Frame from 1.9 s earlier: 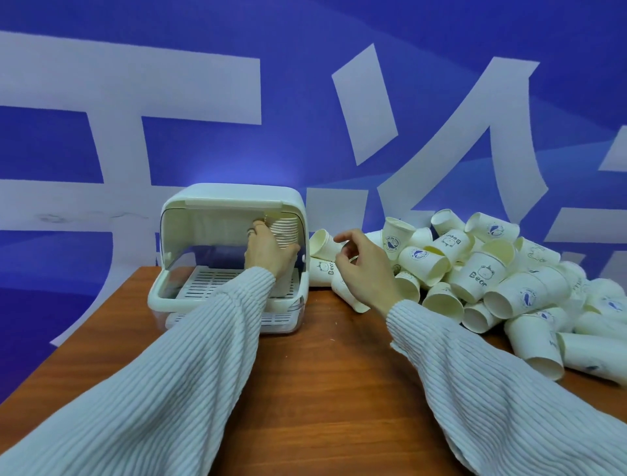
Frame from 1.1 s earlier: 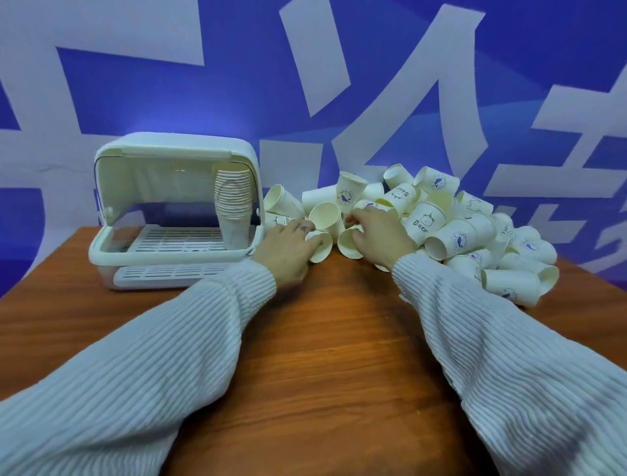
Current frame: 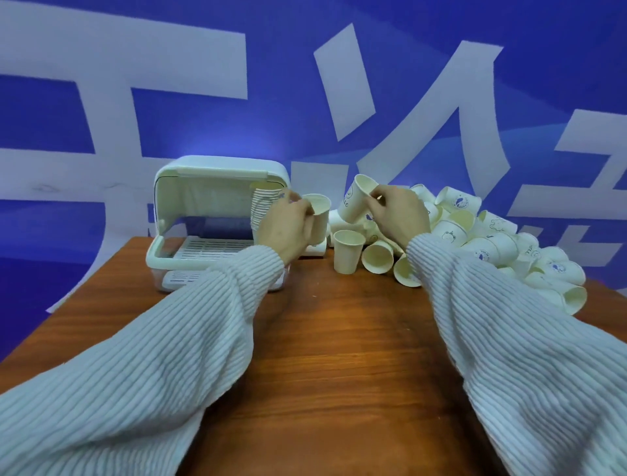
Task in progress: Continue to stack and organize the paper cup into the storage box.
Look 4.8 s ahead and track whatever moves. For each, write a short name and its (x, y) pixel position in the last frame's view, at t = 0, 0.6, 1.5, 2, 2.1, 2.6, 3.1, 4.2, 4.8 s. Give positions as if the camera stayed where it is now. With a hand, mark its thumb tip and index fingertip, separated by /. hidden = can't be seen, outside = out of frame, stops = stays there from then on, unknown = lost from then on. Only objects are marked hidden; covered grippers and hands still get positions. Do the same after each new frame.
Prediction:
white paper cup: (315, 218) (225, 196) (247, 228) (258, 243) (258, 243) (258, 243) (258, 243) hidden hidden
white paper cup with blue logo: (357, 198) (260, 247) hidden hidden hidden hidden hidden hidden hidden
white paper cup: (347, 251) (347, 251) (343, 252) (331, 244) (326, 253) (367, 273) (370, 280) (232, 205) (195, 206)
white HELLO paper cup: hidden hidden hidden hidden (413, 270) (413, 270) (409, 272) (301, 199) (252, 231)
left hand: (310, 215)/(309, 211) (217, 197)/(218, 194) (272, 254)/(276, 245) (315, 270)/(314, 232) (325, 279)/(323, 224) (358, 291)/(362, 236) (368, 299)/(366, 240) (256, 212)/(209, 183) (222, 215)/(177, 184)
right hand: (371, 196)/(370, 204) (272, 238)/(268, 244) (352, 239)/(346, 237) (342, 251)/(344, 252) (334, 266)/(337, 266) (475, 229)/(470, 224) (408, 262)/(401, 255) (316, 198)/(313, 198) (258, 222)/(252, 220)

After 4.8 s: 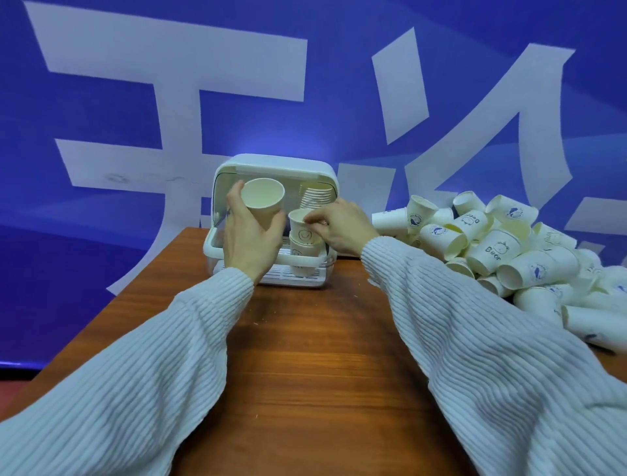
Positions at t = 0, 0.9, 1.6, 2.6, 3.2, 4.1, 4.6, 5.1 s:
white paper cup: (263, 201) (308, 236) (313, 236) (313, 236) hidden hidden hidden hidden
white Deer paper cup: hidden hidden (344, 248) (386, 259) (300, 201) (292, 197) (297, 215) (303, 231)
white paper cup: hidden (455, 275) (455, 275) (450, 279) (363, 211) (304, 237) hidden hidden
left hand: (280, 211)/(241, 180) (312, 229)/(294, 226) (322, 246)/(312, 222) (380, 270)/(371, 271) (295, 208)/(295, 212) (286, 207)/(295, 195) (330, 249)/(323, 226) (350, 264)/(348, 243)
right hand: (309, 220)/(302, 217) (346, 241)/(342, 236) (351, 256)/(353, 235) (460, 280)/(458, 281) (388, 201)/(388, 194) (325, 223)/(316, 225) (411, 239)/(407, 242) (401, 251)/(400, 248)

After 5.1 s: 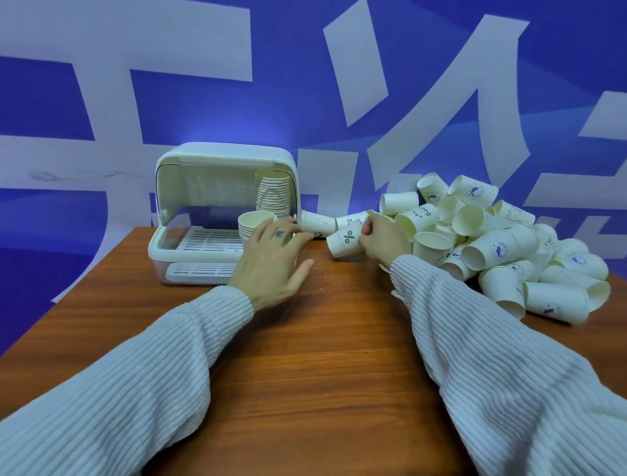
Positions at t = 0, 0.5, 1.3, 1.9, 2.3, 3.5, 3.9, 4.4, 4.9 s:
white paper cup with percent sign: (346, 240) (338, 258) (204, 188) (197, 200) (256, 215) (257, 220) (257, 220) hidden hidden
white paper cup with blue logo: (430, 247) (378, 235) (286, 187) (250, 225) hidden hidden hidden hidden hidden
white paper cup: hidden hidden hidden (424, 260) (424, 260) (348, 257) (318, 251) (202, 194) (214, 178)
white paper cup with blue logo: hidden hidden hidden (369, 235) (369, 235) (375, 238) (365, 243) (258, 189) (252, 224)
left hand: (310, 258)/(308, 234) (338, 275)/(336, 220) (225, 190)/(183, 167) (220, 214)/(182, 172) (267, 216)/(246, 197) (358, 276)/(337, 224) (329, 266)/(312, 214) (219, 190)/(176, 174) (228, 180)/(191, 148)
right hand: (366, 239)/(365, 236) (385, 233)/(385, 239) (315, 172)/(314, 169) (272, 218)/(266, 227) (293, 212)/(289, 210) (380, 230)/(376, 236) (373, 227)/(366, 229) (280, 188)/(267, 178) (265, 226)/(249, 212)

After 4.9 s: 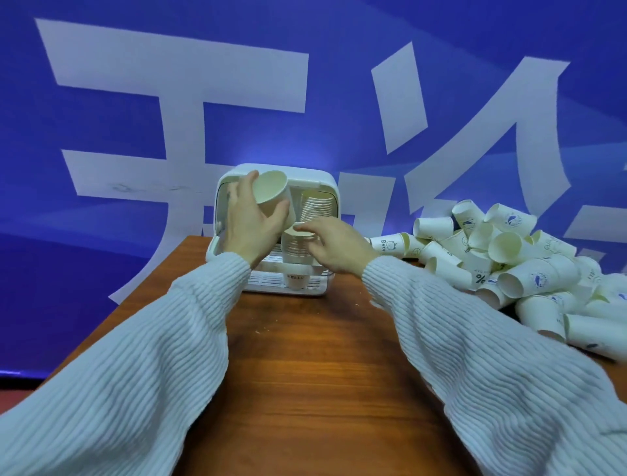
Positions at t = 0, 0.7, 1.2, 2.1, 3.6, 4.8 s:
white paper cup: (273, 196) (295, 218) (307, 231) (307, 231) hidden hidden
white Deer paper cup: (388, 245) (388, 245) (388, 245) (354, 236) (278, 195) (307, 226)
white paper cup with percent sign: (358, 244) (358, 244) (358, 244) hidden (342, 194) hidden
left hand: (286, 199)/(256, 170) (346, 246)/(330, 220) (387, 310)/(382, 278) (377, 299)/(375, 272) (301, 196)/(258, 171) (324, 225)/(303, 204)
right hand: (311, 241)/(297, 227) (412, 266)/(402, 254) (400, 265)/(393, 252) (371, 245)/(373, 243) (359, 191)/(353, 194) (386, 243)/(386, 234)

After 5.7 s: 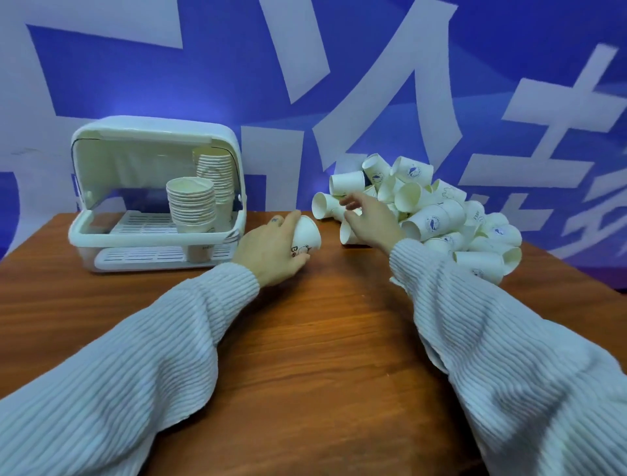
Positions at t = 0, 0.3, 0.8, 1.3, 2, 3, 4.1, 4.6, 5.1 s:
white Deer paper cup: (304, 237) (297, 227) (130, 141) (116, 149) (199, 185) hidden (190, 183) (190, 183) hidden
white Deer paper cup: (353, 232) (353, 231) (221, 139) (183, 187) hidden hidden hidden hidden hidden
white paper cup with blue logo: (426, 224) (426, 224) (426, 224) (426, 224) (426, 224) (432, 222) (305, 138) (109, 118) (129, 122)
white paper cup with blue logo: (451, 215) (451, 215) (451, 215) (451, 215) (451, 215) (456, 213) (353, 157) (198, 136) (183, 183)
left hand: (307, 252)/(299, 209) (310, 241)/(293, 198) (154, 144)/(95, 122) (143, 157)/(80, 118) (198, 179)/(183, 171) (434, 243)/(419, 207) (307, 155)/(291, 149) (133, 127)/(67, 93) (160, 147)/(107, 108)
right hand: (344, 212)/(339, 205) (361, 235)/(356, 228) (252, 144)/(244, 136) (212, 191)/(187, 188) (261, 193)/(252, 181) (478, 217)/(480, 198) (376, 161)/(370, 152) (219, 134)/(213, 136) (197, 184)/(184, 183)

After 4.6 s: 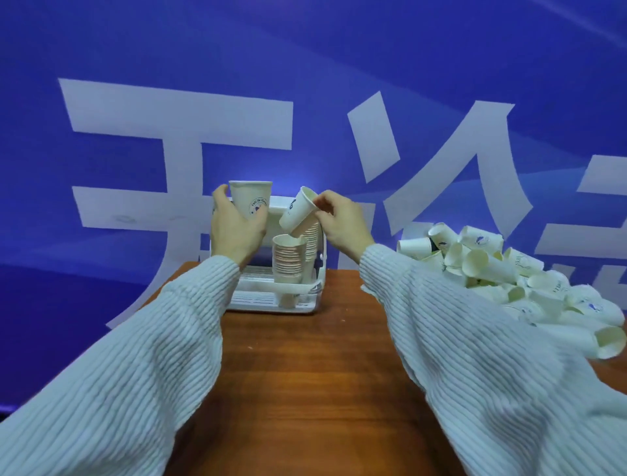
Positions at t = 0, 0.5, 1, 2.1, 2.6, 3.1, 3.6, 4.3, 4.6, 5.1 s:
white paper cup with blue logo: (251, 201) (260, 202) (288, 242) hidden hidden (288, 240) (288, 240) hidden hidden hidden
white paper cup with blue logo: (301, 211) (281, 242) hidden hidden hidden hidden hidden hidden hidden hidden
white HELLO paper cup: (510, 328) (510, 328) (510, 328) (511, 324) (495, 314) (421, 255) (264, 194) (281, 206) (286, 210) (293, 237)
white paper cup with blue logo: (568, 340) (568, 340) (568, 340) (563, 340) (559, 329) (465, 276) (316, 205) (284, 244) hidden hidden
left hand: (266, 207)/(230, 187) (277, 219)/(249, 194) (298, 242)/(285, 231) (529, 347)/(519, 316) (513, 331)/(480, 298) (427, 270)/(408, 247) (267, 209)/(244, 178) (287, 219)/(275, 193) (292, 221)/(282, 190) (298, 248)/(285, 220)
right hand: (318, 211)/(313, 211) (296, 245)/(285, 244) (305, 251)/(302, 247) (591, 339)/(585, 337) (583, 333)/(589, 325) (485, 277)/(487, 267) (334, 204)/(333, 202) (293, 241)/(284, 239) (300, 240)/(294, 239) (301, 251)/(307, 230)

